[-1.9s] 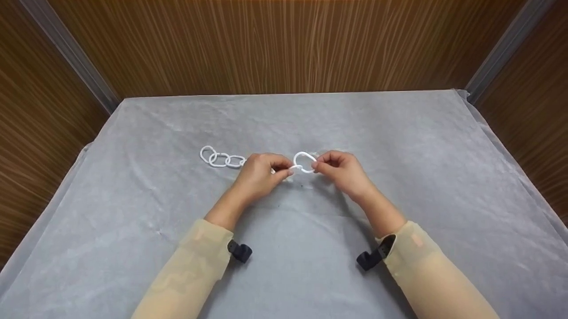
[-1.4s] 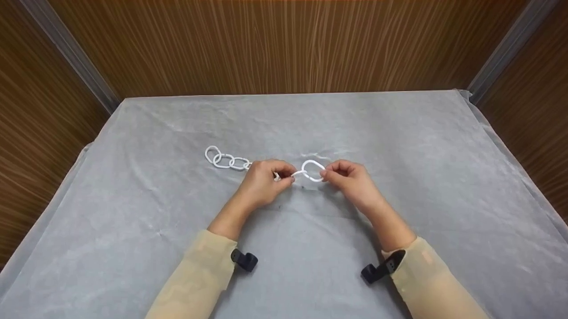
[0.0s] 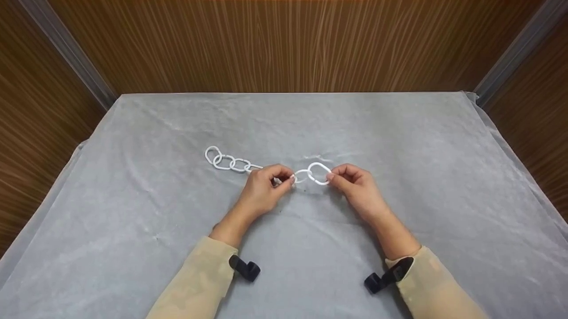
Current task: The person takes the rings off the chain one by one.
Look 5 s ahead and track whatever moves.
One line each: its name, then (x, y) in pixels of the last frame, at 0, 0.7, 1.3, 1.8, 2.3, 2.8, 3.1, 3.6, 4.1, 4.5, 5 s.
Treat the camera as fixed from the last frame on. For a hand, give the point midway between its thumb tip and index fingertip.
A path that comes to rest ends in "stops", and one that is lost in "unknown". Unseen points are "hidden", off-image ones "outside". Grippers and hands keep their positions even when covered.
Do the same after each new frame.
right hand: (334, 175) (334, 175) (333, 177) (331, 178) (330, 179) (327, 180) (326, 181) stops

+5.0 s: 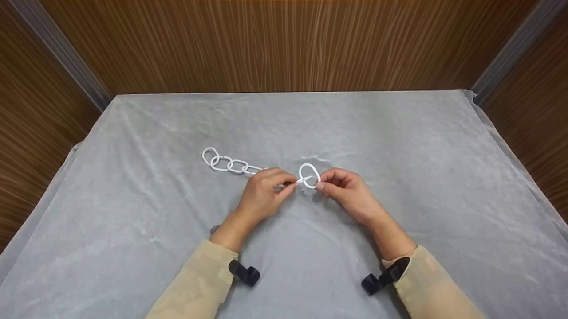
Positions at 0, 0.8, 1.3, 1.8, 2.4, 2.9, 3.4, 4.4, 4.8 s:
white plastic oval ring: (310, 175) (309, 177) (309, 176) (313, 173) (323, 159) (357, 142) (376, 147) (376, 152) (375, 152)
right hand: (322, 184) (322, 185) (321, 185) (326, 180) (339, 163) (373, 143) (392, 146) (391, 150) (389, 150)

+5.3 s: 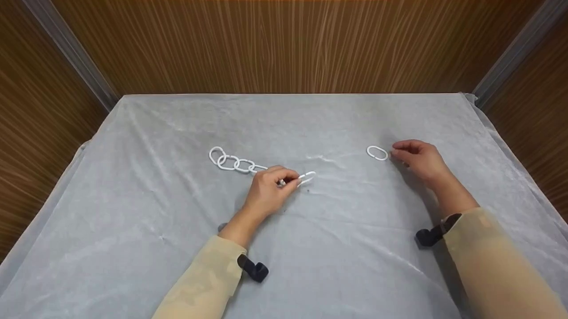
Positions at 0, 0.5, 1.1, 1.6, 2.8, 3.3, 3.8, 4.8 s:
left hand: (304, 178) (304, 178) (304, 178) (305, 177) (306, 176) (306, 176) (305, 177) (297, 168)
right hand: (397, 147) (383, 140) (338, 154) (330, 166) (323, 174) (322, 175) (321, 177) (325, 172)

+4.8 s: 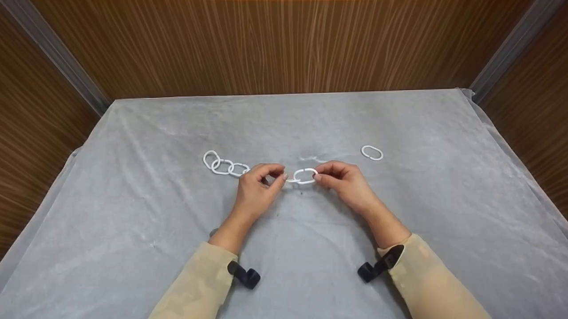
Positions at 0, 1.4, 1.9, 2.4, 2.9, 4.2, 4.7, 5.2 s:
left hand: (290, 170) (289, 176) (288, 177) (287, 177) (287, 178) (294, 179) stops

